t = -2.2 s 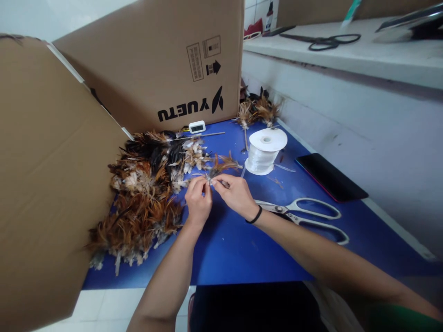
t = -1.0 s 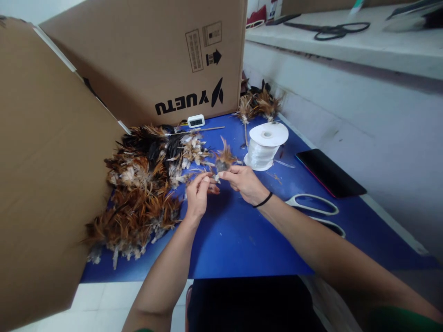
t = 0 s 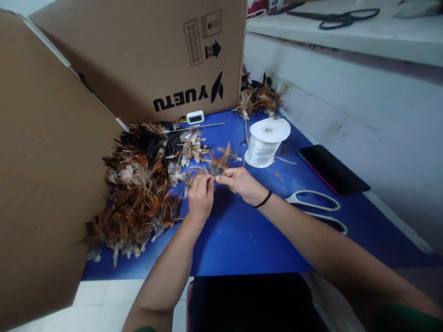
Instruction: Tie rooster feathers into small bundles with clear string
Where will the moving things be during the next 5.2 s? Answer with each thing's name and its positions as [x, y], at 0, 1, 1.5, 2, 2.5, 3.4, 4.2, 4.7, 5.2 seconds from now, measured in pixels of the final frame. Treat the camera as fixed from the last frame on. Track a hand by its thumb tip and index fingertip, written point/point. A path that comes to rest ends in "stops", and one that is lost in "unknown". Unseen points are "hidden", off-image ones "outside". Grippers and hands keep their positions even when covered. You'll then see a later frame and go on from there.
small brown rooster feather bundle: [217, 167] [215, 170] [218, 172] [224, 181] [222, 182] [219, 183] [219, 185] [219, 186] [216, 183]
clear string: [243, 163] [243, 163] [249, 167] [254, 170] [255, 170] [251, 170] [252, 169] [251, 167] [241, 170]
left hand: [213, 179]/[214, 179] [220, 185]/[223, 183] [223, 181]/[222, 183] [233, 190]/[225, 190] [230, 191]/[224, 190] [229, 191]/[224, 191] [231, 190]/[226, 191] [232, 190]/[226, 193] [228, 187]/[222, 188]
right hand: [214, 177]/[222, 183] [222, 184]/[226, 185] [225, 183]/[223, 184] [234, 187]/[231, 192] [237, 188]/[232, 191] [231, 190]/[229, 192] [236, 186]/[229, 188] [228, 183]/[224, 189] [233, 189]/[228, 193]

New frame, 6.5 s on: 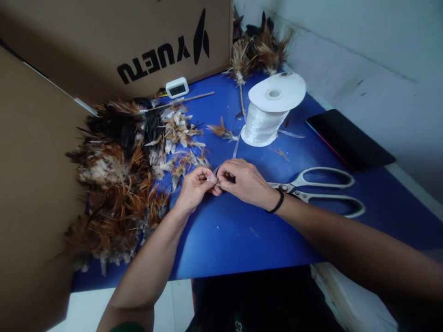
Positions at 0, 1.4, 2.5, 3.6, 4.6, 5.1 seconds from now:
left hand: [221, 178]/[213, 179] [217, 179]/[204, 174] [212, 176]/[203, 174] [210, 175]/[202, 169] stops
right hand: [221, 177]/[222, 182] [226, 178]/[215, 175] [219, 174]/[214, 176] [216, 173]/[213, 174] [217, 173]/[216, 175] [218, 174]/[216, 177]

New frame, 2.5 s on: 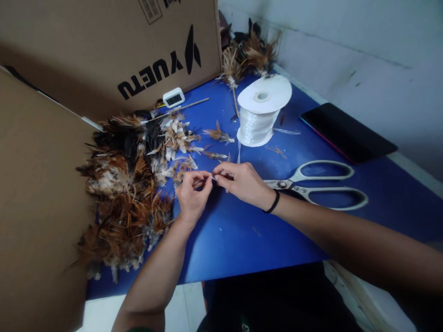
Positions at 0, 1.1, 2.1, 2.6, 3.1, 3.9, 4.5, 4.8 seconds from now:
left hand: [211, 179]/[202, 178] [210, 178]/[201, 173] [208, 178]/[200, 175] [208, 176]/[200, 176] [209, 176]/[200, 176] [207, 175]/[199, 176] [208, 175]/[199, 174] [210, 176]/[202, 169]

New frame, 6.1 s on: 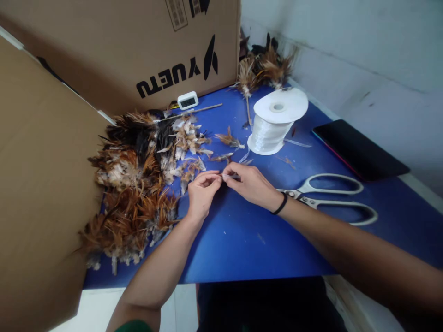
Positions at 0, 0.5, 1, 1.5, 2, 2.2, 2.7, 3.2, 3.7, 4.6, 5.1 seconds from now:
small brown rooster feather bundle: [226, 174] [223, 165] [224, 165] [219, 170] [216, 169] [218, 167] [223, 176] [231, 182] [232, 182] [233, 190] [232, 187]
clear string: [243, 159] [243, 157] [248, 157] [246, 160] [246, 160] [244, 158] [249, 160] [238, 185] [238, 184] [250, 156] [238, 166]
left hand: [222, 179]/[221, 178] [220, 179]/[218, 178] [222, 182]/[221, 180] [222, 186]/[221, 185] [223, 187]/[227, 187] [223, 187]/[227, 187] [223, 184]/[222, 184] [234, 189]/[227, 189] [237, 193]/[224, 186] [241, 197]/[231, 193] [235, 193]/[225, 190]
right hand: [226, 177]/[224, 179] [225, 176]/[224, 178] [224, 177]/[225, 178] [226, 183]/[226, 184] [226, 185]/[227, 184] [226, 183]/[228, 183] [228, 184]/[229, 183] [242, 184]/[238, 185] [245, 180]/[240, 185] [232, 185]/[232, 191] [247, 188]/[239, 194]

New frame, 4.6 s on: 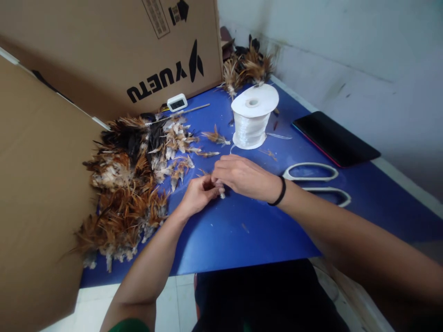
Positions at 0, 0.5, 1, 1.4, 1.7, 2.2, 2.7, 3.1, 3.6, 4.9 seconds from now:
small brown rooster feather bundle: [219, 184] [217, 182] [216, 185] [216, 185] [217, 183] [216, 182] [215, 181] stops
clear string: [230, 150] [221, 161] [215, 162] stops
left hand: [226, 191]/[218, 188] [219, 186]/[211, 185] [221, 188]/[211, 186] [220, 188]/[211, 187] [220, 189]/[211, 187] [221, 190]/[212, 189] [221, 189]/[211, 187] [217, 186]/[208, 186] [215, 187]/[206, 186] [213, 182]/[201, 176]
right hand: [216, 179]/[217, 185] [229, 181]/[223, 187] [221, 183]/[218, 187] [219, 186]/[221, 189] [221, 185]/[222, 188] [219, 185]/[220, 188] [219, 185]/[221, 188] [217, 183]/[220, 186] [213, 184]/[219, 188] [217, 181]/[215, 184]

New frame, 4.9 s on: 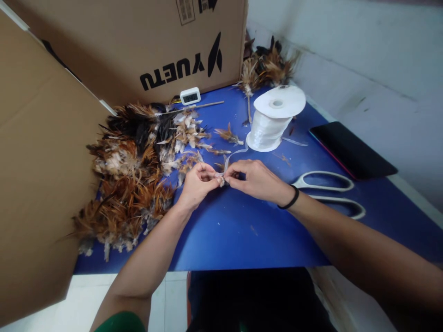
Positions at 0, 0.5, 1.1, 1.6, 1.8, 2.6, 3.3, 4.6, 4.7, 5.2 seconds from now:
small brown rooster feather bundle: [224, 181] [224, 181] [233, 184] [232, 187] [233, 190] [232, 187] [227, 182] [232, 192] stops
left hand: [225, 179]/[212, 172] [225, 179]/[210, 170] [223, 176]/[205, 169] [220, 176]/[205, 169] [220, 176]/[205, 169] [222, 173]/[202, 167] [222, 174]/[204, 168] [224, 175]/[218, 176] stops

